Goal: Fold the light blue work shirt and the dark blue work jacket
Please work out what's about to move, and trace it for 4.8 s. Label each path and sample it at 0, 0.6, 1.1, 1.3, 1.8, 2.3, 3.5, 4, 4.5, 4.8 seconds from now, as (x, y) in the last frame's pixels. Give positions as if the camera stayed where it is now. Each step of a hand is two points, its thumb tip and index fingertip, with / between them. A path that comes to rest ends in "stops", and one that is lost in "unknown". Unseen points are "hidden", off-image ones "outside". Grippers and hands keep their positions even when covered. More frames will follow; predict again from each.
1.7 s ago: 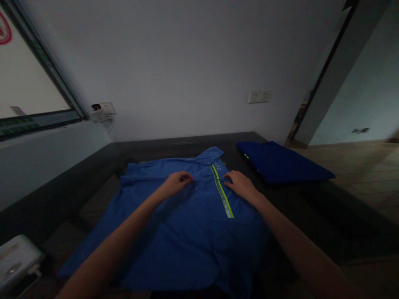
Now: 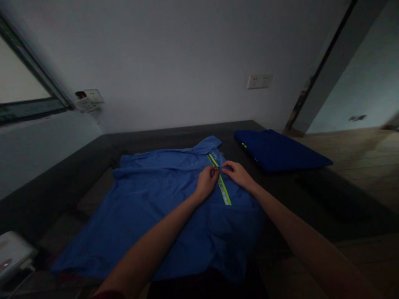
left hand: (218, 172)/(218, 172) (217, 174)/(219, 171) (218, 172)/(218, 172) (218, 171)/(218, 174) (219, 172)/(218, 175) (219, 172)/(219, 175) (219, 173)/(221, 175) (215, 172)/(215, 174) (190, 179)/(194, 176) (191, 180)/(194, 177)
right hand: (222, 170)/(221, 169) (223, 171)/(224, 170) (221, 171)/(222, 171) (221, 172)/(221, 172) (223, 170)/(222, 172) (224, 168)/(224, 171) (222, 171)/(223, 173) (224, 169)/(225, 171) (206, 170)/(201, 166) (203, 178)/(201, 173)

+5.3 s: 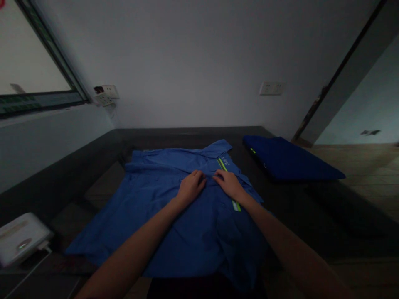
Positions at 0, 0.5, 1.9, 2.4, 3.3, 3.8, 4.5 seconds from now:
light blue work shirt: (186, 208) (188, 209) (187, 209) (188, 209) (188, 208) (189, 208) (202, 204)
left hand: (205, 181)/(205, 179) (209, 184)/(209, 186) (210, 186)/(208, 190) (208, 184)/(207, 187) (210, 184)/(211, 186) (193, 173)/(193, 174) (213, 186)/(214, 186)
right hand: (213, 177)/(213, 178) (213, 187)/(215, 188) (213, 186)/(213, 188) (215, 182)/(214, 185) (214, 184)/(213, 185) (219, 175)/(221, 178) (241, 172)/(237, 168)

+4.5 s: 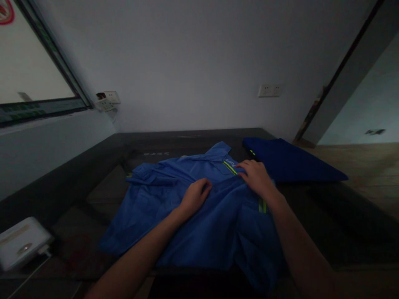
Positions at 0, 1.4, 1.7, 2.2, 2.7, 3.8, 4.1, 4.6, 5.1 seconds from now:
left hand: (211, 188)/(213, 189) (212, 192)/(212, 192) (212, 190)/(211, 193) (211, 189)/(211, 191) (211, 189)/(211, 191) (211, 190)/(212, 184) (212, 191)/(212, 185) (208, 191)/(211, 185) (190, 178)/(196, 177)
right hand: (240, 174)/(235, 171) (216, 191)/(213, 189) (217, 191)/(213, 189) (217, 188)/(217, 189) (216, 187)/(216, 188) (217, 187)/(215, 188) (216, 189)/(215, 189) (215, 190)/(215, 190) (219, 180)/(225, 186)

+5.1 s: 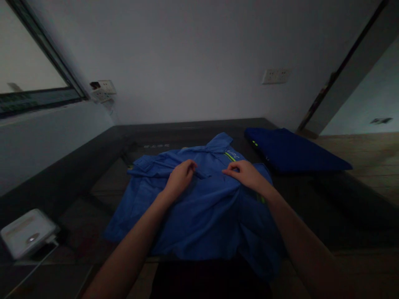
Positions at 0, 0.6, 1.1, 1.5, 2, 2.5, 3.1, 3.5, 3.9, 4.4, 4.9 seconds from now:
left hand: (192, 170)/(198, 168) (206, 186)/(203, 178) (207, 180)/(209, 177) (209, 179)/(211, 173) (209, 178)/(213, 177) (213, 179)/(213, 181) (212, 178)/(211, 182) (209, 177)/(210, 180) (212, 178)/(211, 172) (213, 179)/(213, 175) (208, 180)/(212, 175)
right hand: (222, 171)/(228, 177) (238, 165)/(243, 169) (217, 177)/(216, 173) (215, 182)/(219, 182) (217, 179)/(216, 178) (216, 181)/(214, 181) (218, 176)/(218, 179) (215, 178)/(216, 181) (217, 174)/(216, 178) (216, 176)/(217, 181) (215, 178)/(215, 182)

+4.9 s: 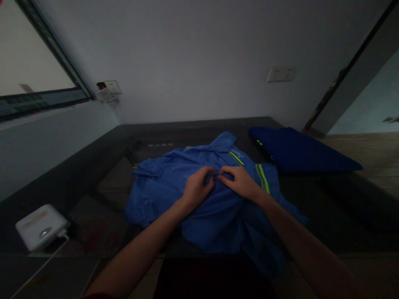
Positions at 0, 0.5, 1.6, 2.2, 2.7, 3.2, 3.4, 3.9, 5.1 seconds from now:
left hand: (212, 179)/(215, 174) (205, 172)/(207, 175) (215, 176)/(215, 171) (210, 170)/(208, 167) (213, 174)/(213, 170) (214, 173)/(213, 177) (214, 173)/(213, 176) (211, 173)/(212, 175) (210, 167)/(214, 169)
right hand: (219, 177)/(219, 181) (231, 162)/(231, 166) (218, 176)/(219, 176) (219, 172)/(220, 176) (218, 172)/(218, 174) (217, 172)/(218, 174) (218, 171)/(219, 176) stops

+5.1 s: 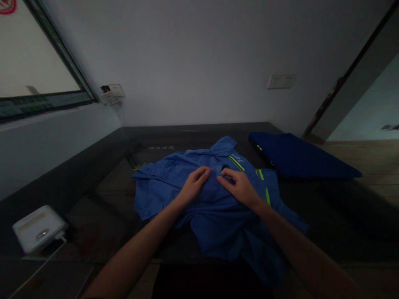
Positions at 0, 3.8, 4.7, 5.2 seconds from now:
light blue work shirt: (214, 202) (117, 172) stops
left hand: (210, 172)/(214, 173) (140, 167)/(131, 155) (137, 168)/(137, 156) (142, 166)/(139, 153)
right hand: (217, 178)/(219, 184) (220, 178)/(216, 179) (279, 167)/(282, 161) unknown

